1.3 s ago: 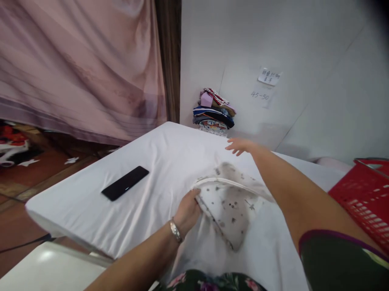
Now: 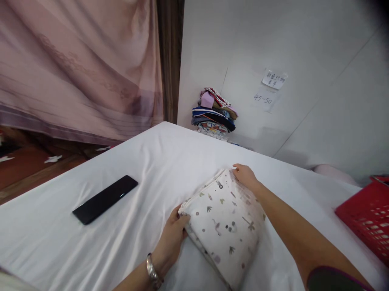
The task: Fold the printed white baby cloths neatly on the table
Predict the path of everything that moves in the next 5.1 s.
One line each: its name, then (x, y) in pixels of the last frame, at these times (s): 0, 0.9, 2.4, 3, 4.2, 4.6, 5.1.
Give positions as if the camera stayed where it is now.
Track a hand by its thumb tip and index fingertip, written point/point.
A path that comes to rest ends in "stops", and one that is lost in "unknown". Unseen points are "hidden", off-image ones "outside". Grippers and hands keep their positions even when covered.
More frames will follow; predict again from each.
left hand: (191, 216)/(191, 203) (184, 212)/(184, 212) (184, 213)/(189, 203) (178, 209)/(179, 210) (193, 213)/(188, 210) (199, 210)/(200, 194) (211, 219)/(206, 199)
right hand: (234, 170)/(231, 167) (226, 174)/(221, 173) (221, 184)/(223, 175) (207, 258)/(205, 233) (221, 264)/(214, 261) (232, 244)/(225, 236) (244, 197)/(246, 186)

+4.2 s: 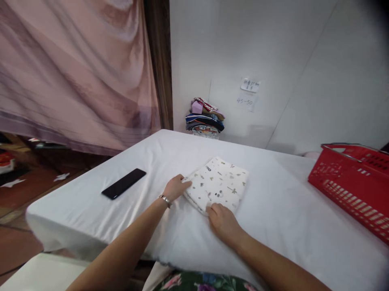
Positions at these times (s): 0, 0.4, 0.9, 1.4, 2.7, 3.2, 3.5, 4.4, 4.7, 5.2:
white printed baby cloth: (216, 185) (217, 189) (218, 191) (214, 195) (213, 193) (215, 189) (215, 187) (215, 188) (221, 191) (234, 199)
left hand: (189, 184)/(186, 184) (193, 182)/(194, 173) (204, 189)/(200, 178) (205, 190)/(201, 178) (205, 190)/(200, 178) (205, 188)/(200, 177) (205, 188)/(200, 177) (201, 172)/(194, 175) (206, 181)/(199, 185) (211, 186)/(208, 191)
right hand: (212, 214)/(208, 214) (218, 199)/(214, 197) (230, 174)/(233, 168) (218, 160)/(218, 161) (206, 167)/(209, 159) (208, 183)/(210, 172) (221, 183)/(223, 174) (237, 194)/(234, 196) (246, 194)/(243, 190) (246, 187)/(245, 185)

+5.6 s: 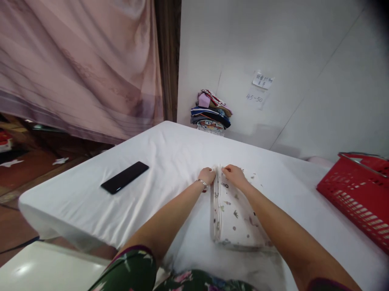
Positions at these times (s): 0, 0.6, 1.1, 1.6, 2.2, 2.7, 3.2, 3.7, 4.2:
left hand: (216, 173)/(212, 171) (217, 173)/(214, 168) (216, 174)/(214, 168) (216, 174)/(214, 167) (218, 173)/(214, 166) (219, 170)/(213, 163) stops
right hand: (223, 169)/(224, 173) (222, 167)/(223, 172) (221, 167)/(222, 172) (218, 166)/(221, 172) (222, 168)/(223, 170) (220, 167)/(222, 168) (224, 170)/(218, 168) (220, 202)/(217, 185) (219, 236)/(207, 210)

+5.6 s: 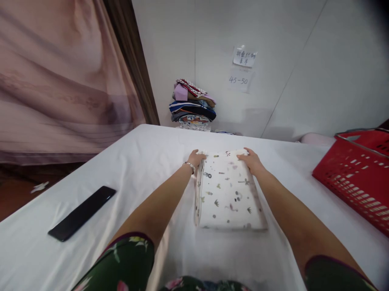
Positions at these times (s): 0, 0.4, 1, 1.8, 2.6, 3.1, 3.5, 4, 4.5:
left hand: (206, 158)/(198, 151) (206, 155)/(201, 149) (202, 166)/(202, 167) (206, 168)/(202, 170) (206, 169)/(201, 171) (209, 176)/(199, 180) (205, 180)/(198, 183) (208, 160)/(202, 165) (204, 157)/(200, 162)
right hand: (238, 157)/(244, 149) (236, 160)/(241, 151) (233, 173)/(234, 163) (242, 177)/(243, 168) stops

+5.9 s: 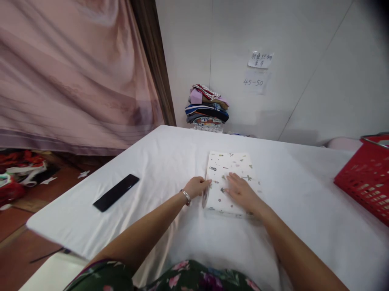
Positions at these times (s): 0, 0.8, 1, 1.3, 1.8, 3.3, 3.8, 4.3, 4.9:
left hand: (210, 180)/(205, 188) (218, 190)/(216, 177) (223, 199)/(218, 182) (223, 200)/(217, 182) (231, 178)/(226, 166) (221, 159)/(217, 151) (222, 164)/(218, 156) (220, 186)/(221, 175) (201, 191)/(206, 189)
right hand: (230, 187)/(229, 177) (222, 197)/(220, 186) (224, 199)/(220, 187) (230, 176)/(231, 165) (231, 164)/(235, 157) (238, 167)/(240, 158) (234, 185)/(235, 174) (255, 199)/(257, 188) (268, 207)/(270, 198)

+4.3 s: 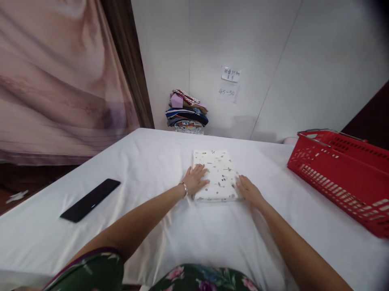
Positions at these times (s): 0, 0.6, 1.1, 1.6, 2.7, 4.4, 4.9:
white printed baby cloth: (215, 175) (216, 176) (215, 176) (215, 177) (212, 176) (236, 184) (238, 185)
left hand: (207, 178)/(207, 169) (190, 184)/(194, 182) (199, 198)/(193, 198) (194, 201)/(190, 202) (200, 193)/(197, 191) (217, 215)/(218, 207) (201, 187)/(203, 187)
right hand: (236, 185)/(236, 177) (246, 189)/(247, 182) (244, 191)/(245, 184) (241, 192)/(244, 185) (196, 170)/(198, 163) (255, 179)/(256, 175) unknown

